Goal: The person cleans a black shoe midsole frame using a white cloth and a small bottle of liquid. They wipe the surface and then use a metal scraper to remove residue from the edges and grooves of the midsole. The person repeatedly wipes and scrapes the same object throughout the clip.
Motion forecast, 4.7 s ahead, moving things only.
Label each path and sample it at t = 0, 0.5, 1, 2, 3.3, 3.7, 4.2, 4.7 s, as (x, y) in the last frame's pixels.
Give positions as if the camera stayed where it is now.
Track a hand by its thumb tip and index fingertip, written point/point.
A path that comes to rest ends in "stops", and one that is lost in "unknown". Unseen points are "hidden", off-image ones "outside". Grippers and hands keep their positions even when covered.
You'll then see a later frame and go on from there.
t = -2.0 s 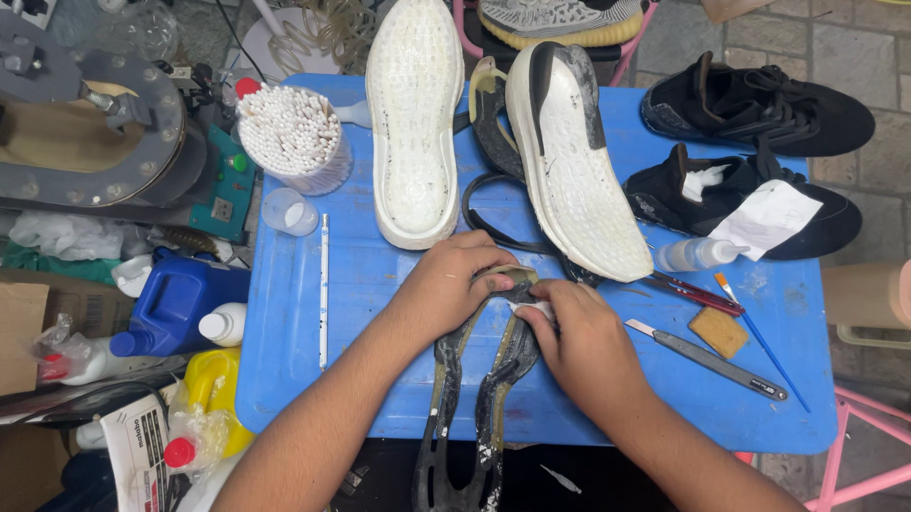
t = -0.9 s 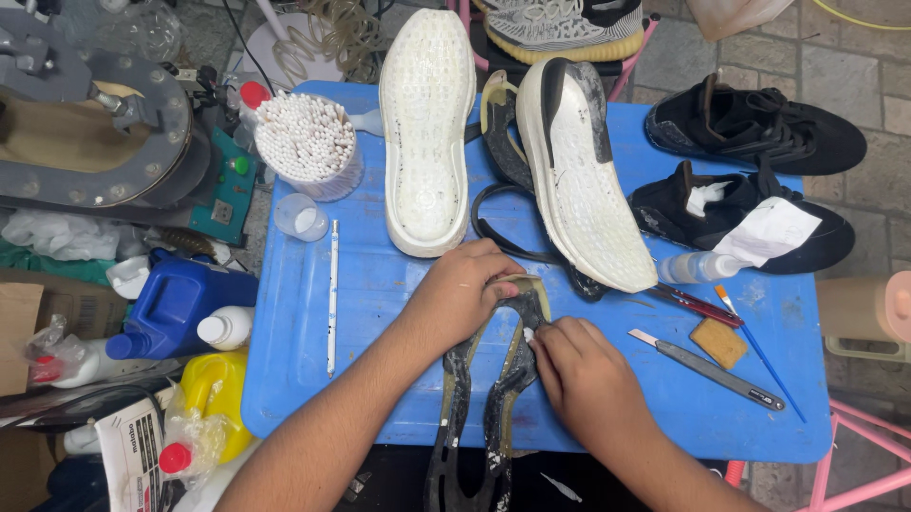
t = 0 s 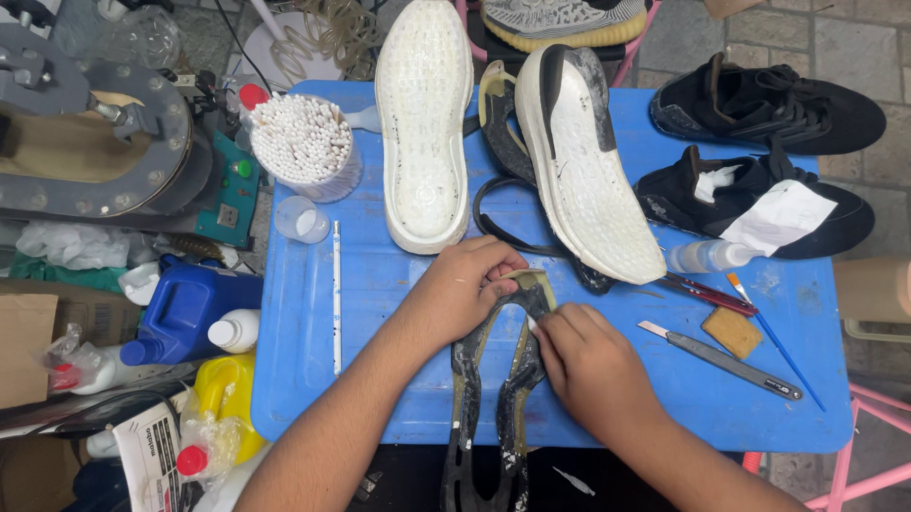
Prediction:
black shoe midsole frame: (495, 387) (492, 390) (492, 385) (518, 397) (510, 390) (518, 389) (514, 381) (502, 382)
small white cloth: (532, 324) (528, 333) (603, 348) (572, 343) (584, 346) (589, 352) (534, 312) (486, 277)
grey metal scraper knife: (720, 361) (720, 361) (720, 361) (720, 361) (720, 361) (720, 361) (691, 352) (585, 332)
left hand: (518, 288)/(521, 269) (516, 288)/(519, 270) (533, 345)/(551, 265) (534, 300)/(547, 306) (531, 288)/(520, 254) (573, 365)/(578, 338) (479, 321)/(478, 315) (508, 314)/(526, 290)
right hand: (538, 332)/(541, 322) (534, 346)/(539, 335) (600, 351)/(598, 344) (569, 352)/(571, 333) (597, 366)/(599, 352) (586, 361)/(595, 344) (677, 362)/(690, 337) (582, 347)/(574, 322)

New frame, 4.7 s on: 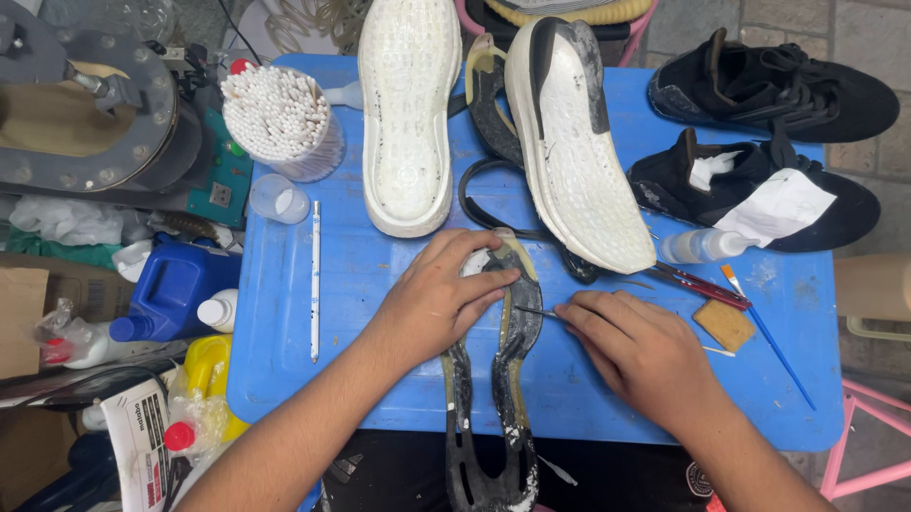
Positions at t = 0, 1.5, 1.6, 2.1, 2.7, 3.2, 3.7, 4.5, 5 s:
black shoe midsole frame: (490, 370) (485, 362) (485, 362) (486, 364) (472, 363) (454, 361) stops
small white cloth: (475, 262) (480, 260) (480, 258) (479, 258) (502, 266) (509, 270) hidden hidden hidden
grey metal scraper knife: (576, 320) (600, 322) (603, 323) (601, 315) (573, 316) (543, 322) stops
left hand: (498, 300)/(517, 275) (520, 370)/(519, 270) (519, 371)/(518, 269) (520, 371)/(516, 259) (493, 378)/(534, 276) (473, 376)/(539, 284) (476, 377)/(538, 284) (477, 378)/(533, 284) (478, 379)/(529, 284)
right hand: (573, 335)/(565, 309) (584, 333)/(573, 292) (594, 337)/(585, 295) (616, 337)/(594, 294) (577, 339)/(561, 304) (556, 338)/(545, 309) stops

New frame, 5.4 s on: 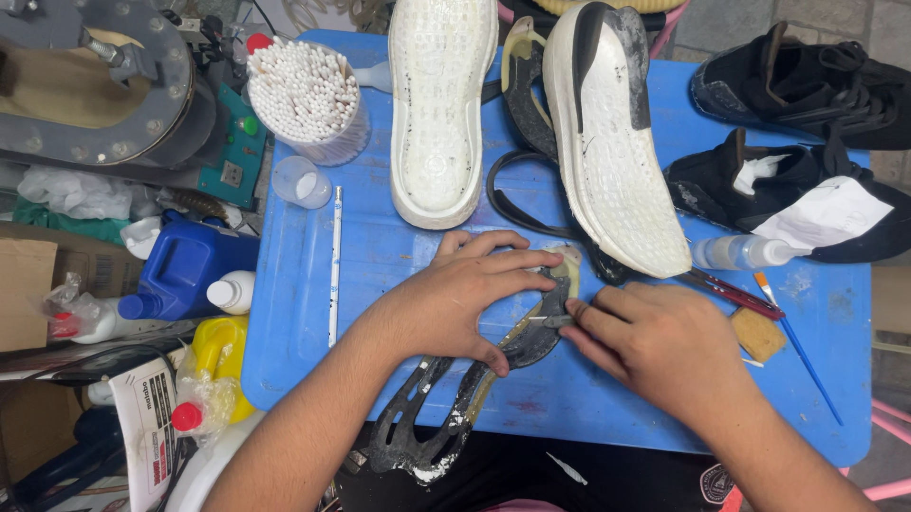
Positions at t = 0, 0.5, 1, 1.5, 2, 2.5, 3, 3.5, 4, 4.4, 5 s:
black shoe midsole frame: (477, 363) (476, 364) (472, 361) (473, 362) (475, 362) (479, 364) (522, 377) stops
grey metal scraper knife: (565, 321) (567, 316) (567, 314) (565, 319) (566, 314) (589, 313) (574, 338) (563, 321) (564, 315) (556, 308) (564, 316)
left hand: (494, 387)/(552, 289) (492, 385)/(551, 288) (490, 385)/(553, 282) (492, 386)/(556, 279) (492, 385)/(556, 274) (500, 382)/(543, 271) (515, 305)/(516, 266) (555, 381)/(514, 261) stops
right hand: (570, 335)/(579, 316) (569, 332)/(578, 317) (568, 331)/(575, 312) (569, 335)/(579, 316) (572, 331)/(582, 316) (592, 329)/(595, 305) (581, 365)/(570, 327) (577, 360)/(557, 309) (580, 357)/(560, 306) stops

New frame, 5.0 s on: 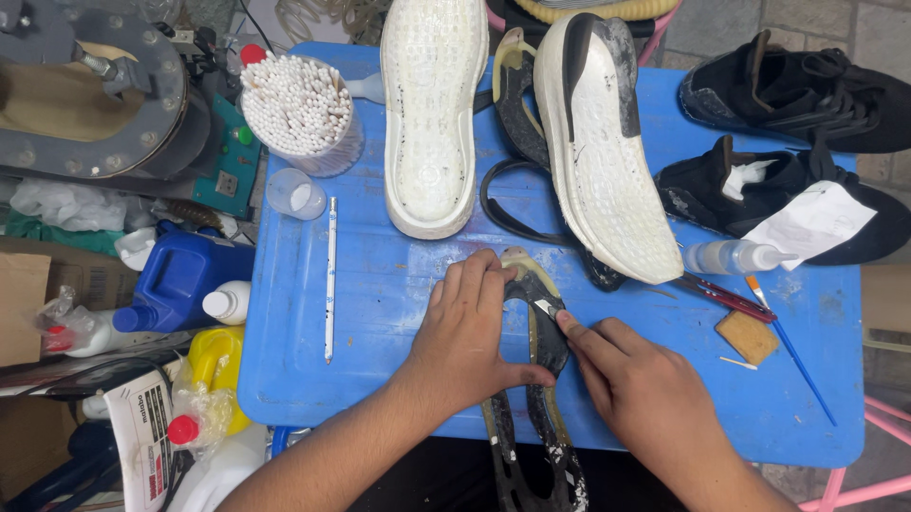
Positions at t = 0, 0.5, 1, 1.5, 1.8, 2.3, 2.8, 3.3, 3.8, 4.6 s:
grey metal scraper knife: (559, 320) (560, 320) (545, 310) (551, 313) (554, 308) (550, 296) (543, 292) stops
left hand: (554, 388)/(507, 266) (554, 391)/(507, 269) (555, 388)/(507, 268) (552, 386)/(508, 267) (553, 384)/(508, 264) (552, 383)/(501, 275) (550, 381)/(500, 276) stops
right hand: (576, 356)/(555, 311) (577, 358)/(556, 312) (569, 354)/(550, 311) (571, 349)/(552, 306) (571, 348)/(552, 302) (570, 341)/(554, 298) (563, 334)/(548, 294) stops

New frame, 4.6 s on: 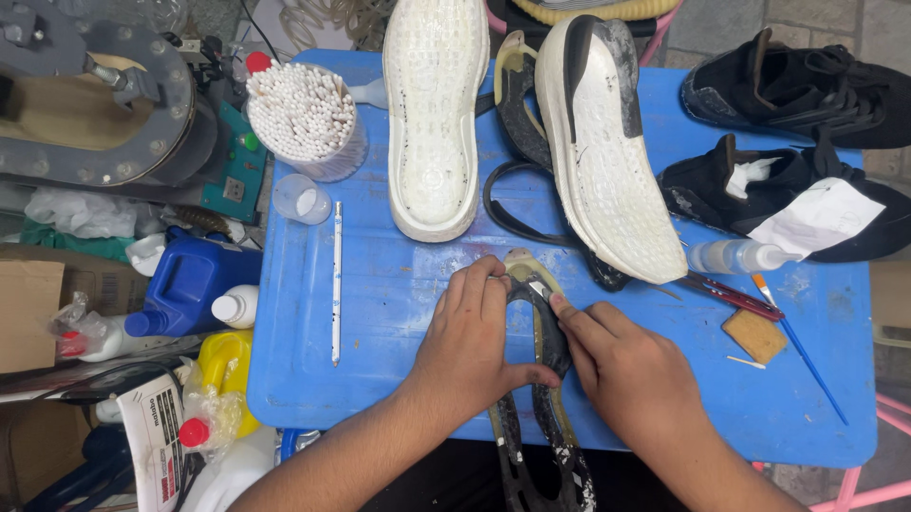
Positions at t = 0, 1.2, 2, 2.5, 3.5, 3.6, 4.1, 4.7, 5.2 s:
black shoe midsole frame: (527, 381) (527, 390) (472, 370) stops
small white cloth: hidden (487, 333) (501, 303) (497, 306) (495, 305) (494, 305) (494, 308) (491, 307) (438, 311)
grey metal scraper knife: (548, 296) (548, 311) (578, 330) (569, 316) (571, 317) (564, 308) (563, 311) (565, 308) (613, 346)
left hand: (557, 388)/(506, 287) (504, 335)/(494, 299) (512, 319)/(525, 293) (510, 317)/(524, 294) (512, 317)/(521, 297) (512, 317)/(522, 297) (512, 318)/(520, 301) (510, 321)/(516, 303) (492, 318)/(521, 301)
right hand: (568, 338)/(553, 299) (570, 347)/(554, 309) (593, 367)/(580, 324) (584, 357)/(574, 320) (582, 351)/(575, 317) (582, 346)/(573, 311) (579, 350)/(572, 319) (582, 348)/(574, 317) (592, 355)/(584, 318)

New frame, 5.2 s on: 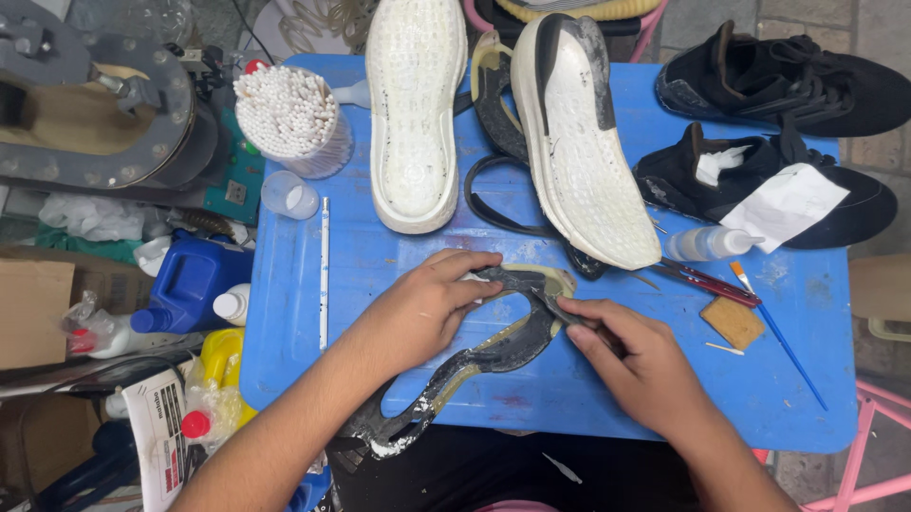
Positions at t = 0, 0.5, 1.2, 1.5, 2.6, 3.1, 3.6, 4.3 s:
black shoe midsole frame: (461, 351) (450, 349) (450, 349) (450, 349) (463, 324) (462, 303) (465, 302) (465, 342)
small white cloth: (421, 296) (359, 299) (211, 237) (263, 199) (283, 192) stops
grey metal scraper knife: (591, 327) (582, 326) (580, 319) (580, 319) (586, 341) (568, 333) (562, 332) (591, 338)
left hand: (474, 303)/(501, 286) (353, 290)/(366, 268) (225, 227)/(213, 211) (268, 198)/(260, 182) (484, 366)/(474, 283) (495, 362)/(505, 306) (495, 362)/(504, 311) (501, 366)/(463, 298)
right hand: (571, 336)/(562, 300) (593, 335)/(566, 304) (582, 345)/(567, 303) (582, 345)/(567, 305) (584, 358)/(569, 323) (583, 350)/(572, 323) (576, 351)/(562, 322) (583, 352)/(583, 326)

